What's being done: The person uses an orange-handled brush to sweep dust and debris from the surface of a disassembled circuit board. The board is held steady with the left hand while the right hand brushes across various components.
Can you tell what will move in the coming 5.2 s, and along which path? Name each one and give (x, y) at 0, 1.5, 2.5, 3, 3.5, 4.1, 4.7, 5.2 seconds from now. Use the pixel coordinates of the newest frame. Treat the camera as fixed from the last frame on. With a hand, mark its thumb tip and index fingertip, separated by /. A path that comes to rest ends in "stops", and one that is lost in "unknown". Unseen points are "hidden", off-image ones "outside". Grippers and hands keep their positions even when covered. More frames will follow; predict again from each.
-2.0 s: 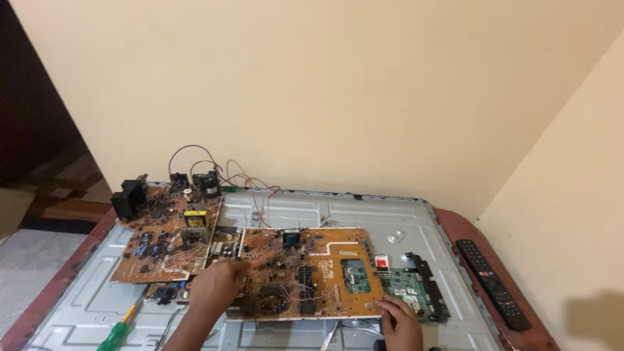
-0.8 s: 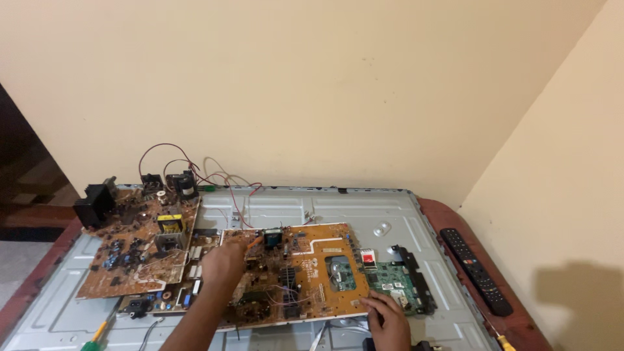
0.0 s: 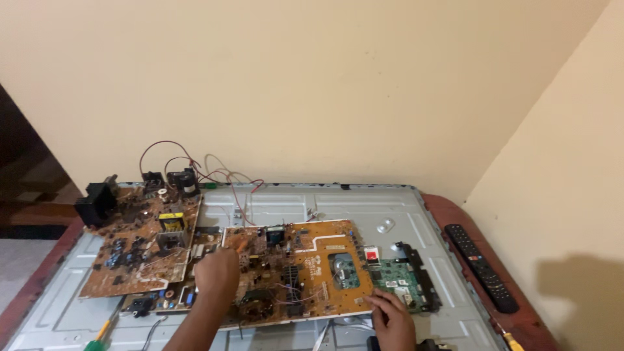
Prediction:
orange-handled brush: (237, 251) (226, 260) (196, 295) (197, 295) (197, 293) (207, 276) (212, 292) (210, 293)
left hand: (228, 260)/(226, 265) (214, 276)/(215, 282) (189, 310)/(188, 299) (192, 307)/(192, 297) (189, 306)/(188, 295) (198, 291)/(201, 282) (201, 305)/(208, 295) (195, 304)/(203, 299)

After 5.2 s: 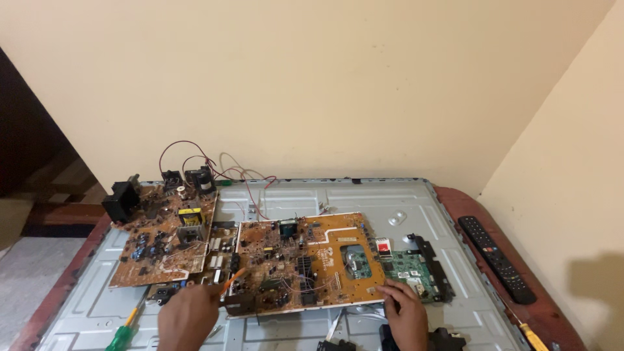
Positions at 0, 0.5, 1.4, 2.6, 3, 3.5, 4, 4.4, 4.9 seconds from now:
orange-handled brush: (225, 286) (205, 311) (197, 319) (224, 322) (214, 293) (218, 287) (250, 268) (255, 268) (243, 273)
left hand: (212, 296)/(219, 292) (195, 334)/(203, 313) (185, 335)/(192, 318) (218, 341)/(222, 321) (200, 304)/(205, 297) (204, 294)/(208, 284) (238, 271)/(246, 265) (237, 273)/(245, 267) (229, 279)/(237, 273)

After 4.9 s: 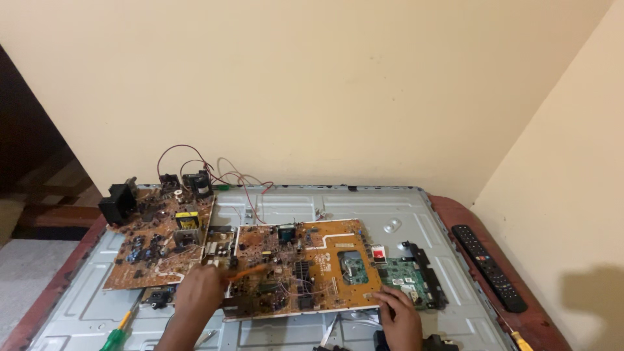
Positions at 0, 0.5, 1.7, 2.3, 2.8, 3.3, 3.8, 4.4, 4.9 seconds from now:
orange-handled brush: (239, 276) (237, 284) (255, 283) (253, 280) (213, 298) (215, 319) (214, 323) outside (200, 331)
left hand: (224, 282)/(232, 276) (237, 285)/(242, 281) (247, 285)/(256, 280) (239, 280)/(252, 272) (198, 309)/(203, 299) (199, 341)/(203, 322) (196, 344)/(202, 327) outside/(194, 344) (188, 345)/(187, 328)

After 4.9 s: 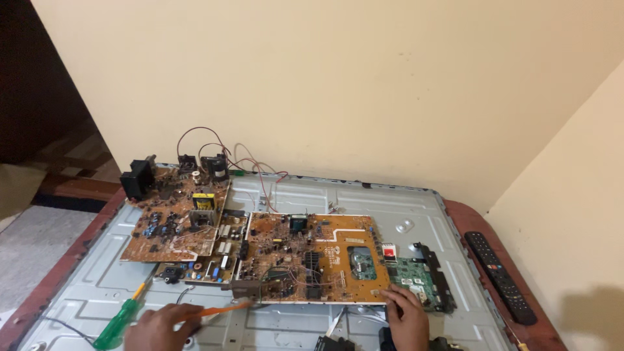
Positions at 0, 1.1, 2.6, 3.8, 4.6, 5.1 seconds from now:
orange-handled brush: (211, 312) (221, 309) (205, 303) (382, 271) (391, 263) (368, 270)
left hand: (198, 324)/(198, 308) (207, 321)/(205, 309) (190, 315)/(192, 304) (382, 316)/(382, 301) (322, 329)/(321, 299) (309, 341)/(307, 320)
right hand: (389, 301)/(384, 290) (391, 301)/(387, 291) (388, 300)/(384, 290) (374, 310)/(376, 284) (399, 278)/(400, 264) (374, 283)/(373, 271)

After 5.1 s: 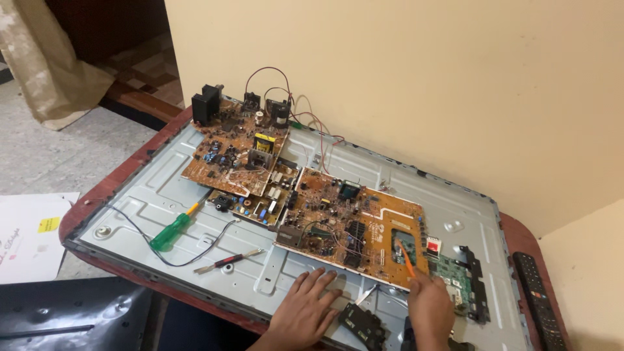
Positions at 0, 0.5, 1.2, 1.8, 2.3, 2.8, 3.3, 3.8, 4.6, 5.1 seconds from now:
orange-handled brush: (409, 263) (381, 254) (379, 246) (394, 247) (379, 228) (387, 222) (404, 222) (397, 214) (363, 213) (362, 210)
left hand: (336, 312)/(337, 291) (335, 315)/(336, 298) (333, 316)/(336, 300) (331, 314)/(335, 300) (331, 311)/(335, 301) (334, 309)/(336, 302) (338, 308)/(338, 304) (338, 308)/(339, 304) (336, 300)/(339, 297) (337, 297)/(337, 297)
right hand: (412, 278)/(413, 266) (390, 274)/(390, 256) (387, 260)/(386, 249) (398, 254)/(400, 252) (389, 242)/(389, 234) (398, 232)/(397, 223) (409, 230)/(410, 229) (411, 229)/(410, 220) (375, 222)/(377, 216) (374, 216)/(375, 210)

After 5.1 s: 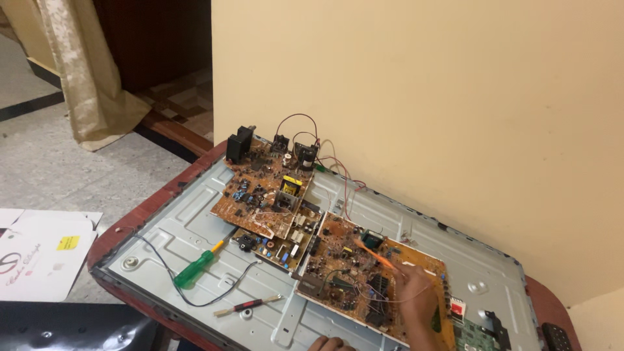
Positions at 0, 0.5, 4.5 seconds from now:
orange-handled brush: (384, 261) (388, 253) (445, 294)
right hand: (396, 270)/(398, 264) (401, 267)/(398, 262) (458, 314)/(452, 304)

